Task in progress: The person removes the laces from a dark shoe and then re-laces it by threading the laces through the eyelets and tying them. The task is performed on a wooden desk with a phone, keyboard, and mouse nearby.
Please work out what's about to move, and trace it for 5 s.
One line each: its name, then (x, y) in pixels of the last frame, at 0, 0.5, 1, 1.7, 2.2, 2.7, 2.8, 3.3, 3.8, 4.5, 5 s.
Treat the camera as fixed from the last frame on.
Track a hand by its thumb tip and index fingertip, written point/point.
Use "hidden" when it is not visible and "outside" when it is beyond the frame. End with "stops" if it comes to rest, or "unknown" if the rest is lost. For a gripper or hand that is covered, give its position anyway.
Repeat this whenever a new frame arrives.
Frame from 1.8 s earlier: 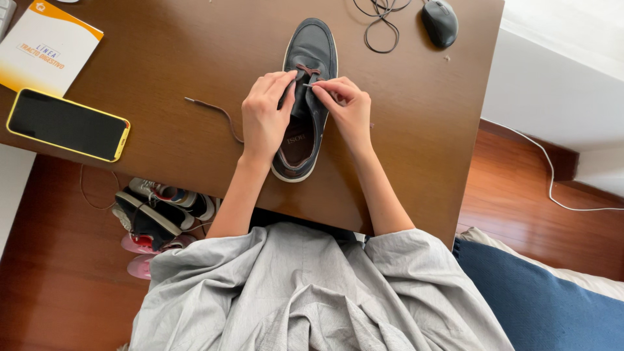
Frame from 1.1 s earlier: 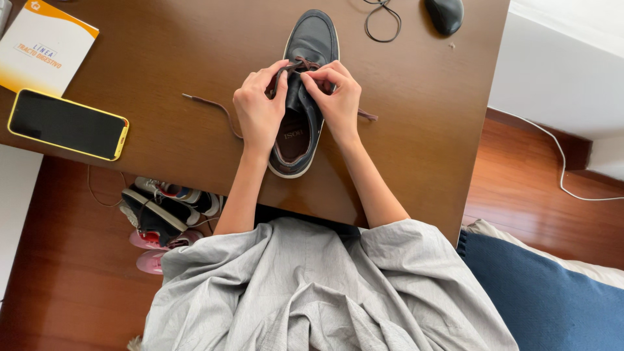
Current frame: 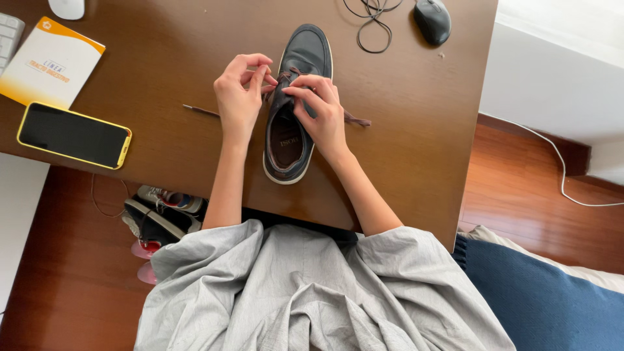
brown shoelace: (289, 76) (293, 74) (284, 78) (286, 78) (285, 78) (281, 75) (282, 76) (283, 76) (280, 75) (274, 78) (263, 81)
left hand: (266, 64)/(270, 60) (279, 73)/(279, 68) (67, 68)/(69, 69) (271, 83)/(270, 77) (247, 71)/(244, 69) (222, 74)/(214, 74) (239, 78)/(229, 74) (271, 79)/(262, 83) (266, 82)/(264, 84) (222, 73)/(226, 68) (22, 108)/(34, 93)
right hand: (295, 99)/(290, 88) (290, 100)/(285, 92) (290, 98)/(287, 92) (284, 112)/(287, 107) (284, 112)/(289, 115) (295, 107)/(303, 119) (294, 107)/(303, 120) (295, 109)/(306, 121) (294, 103)/(304, 105) (298, 105)/(302, 104) (301, 102)/(305, 101)

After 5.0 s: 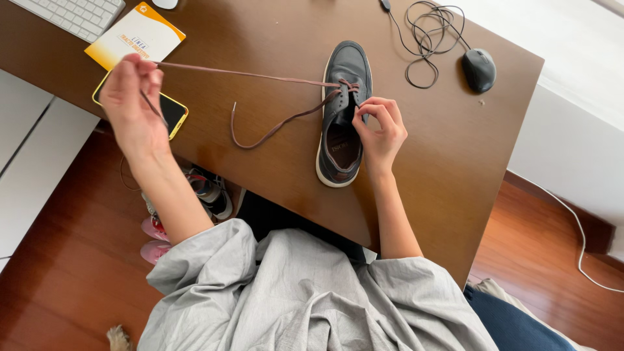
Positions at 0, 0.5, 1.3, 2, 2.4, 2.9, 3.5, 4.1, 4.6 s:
brown shoelace: (328, 86) (329, 92) (285, 109) (280, 113) (281, 115) (284, 116) (290, 114) (340, 92) (343, 92)
left hand: (122, 67)/(134, 56) (226, 82)/(231, 76) (351, 95)/(347, 90) (347, 96)/(342, 88) (350, 96)/(345, 86) (352, 95)/(349, 88) (354, 107)/(347, 83) (334, 128)/(336, 111) (335, 128)/(335, 112)
right hand: (357, 112)/(363, 112) (357, 102)/(366, 93) (375, 102)/(371, 90) (360, 102)/(363, 84) (371, 100)/(370, 86) (371, 96)/(360, 90) (365, 96)/(363, 92) (386, 91)/(384, 89) (448, 98)/(456, 96)

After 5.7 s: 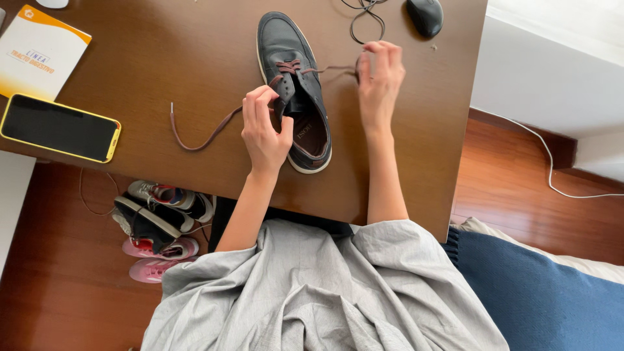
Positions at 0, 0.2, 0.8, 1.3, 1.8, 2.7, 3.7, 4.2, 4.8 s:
dark leather shoe: (296, 93) (297, 92) (301, 92) (304, 95) (304, 92) (300, 91) (294, 72) (301, 77) (297, 83)
brown shoelace: (291, 68) (291, 66) (295, 69) (297, 77) (299, 87) (296, 79) (302, 48) (305, 48) (300, 52)
left hand: (285, 111)/(277, 96) (286, 107)/(277, 90) (280, 75)/(276, 86) (306, 109)/(286, 97) (286, 122)/(281, 115) (283, 116)/(280, 106) (273, 75)/(271, 60) (291, 74)/(288, 60) (285, 58)/(282, 57)
right hand: (362, 56)/(364, 49) (316, 74)/(317, 64) (322, 74)/(318, 83) (326, 85)/(324, 97) (335, 100)/(342, 112) (328, 100)/(331, 109) (497, 90)/(485, 83) (342, 64)/(342, 62) (309, 63)/(309, 57)

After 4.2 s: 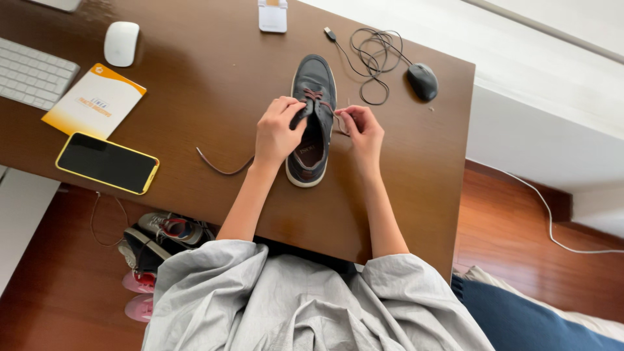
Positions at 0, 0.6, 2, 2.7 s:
left hand: (303, 117)/(301, 106) (299, 105)/(296, 104) stops
right hand: (345, 111)/(345, 109) (318, 109)/(319, 105) (310, 109)/(317, 106) (314, 108)/(323, 101)

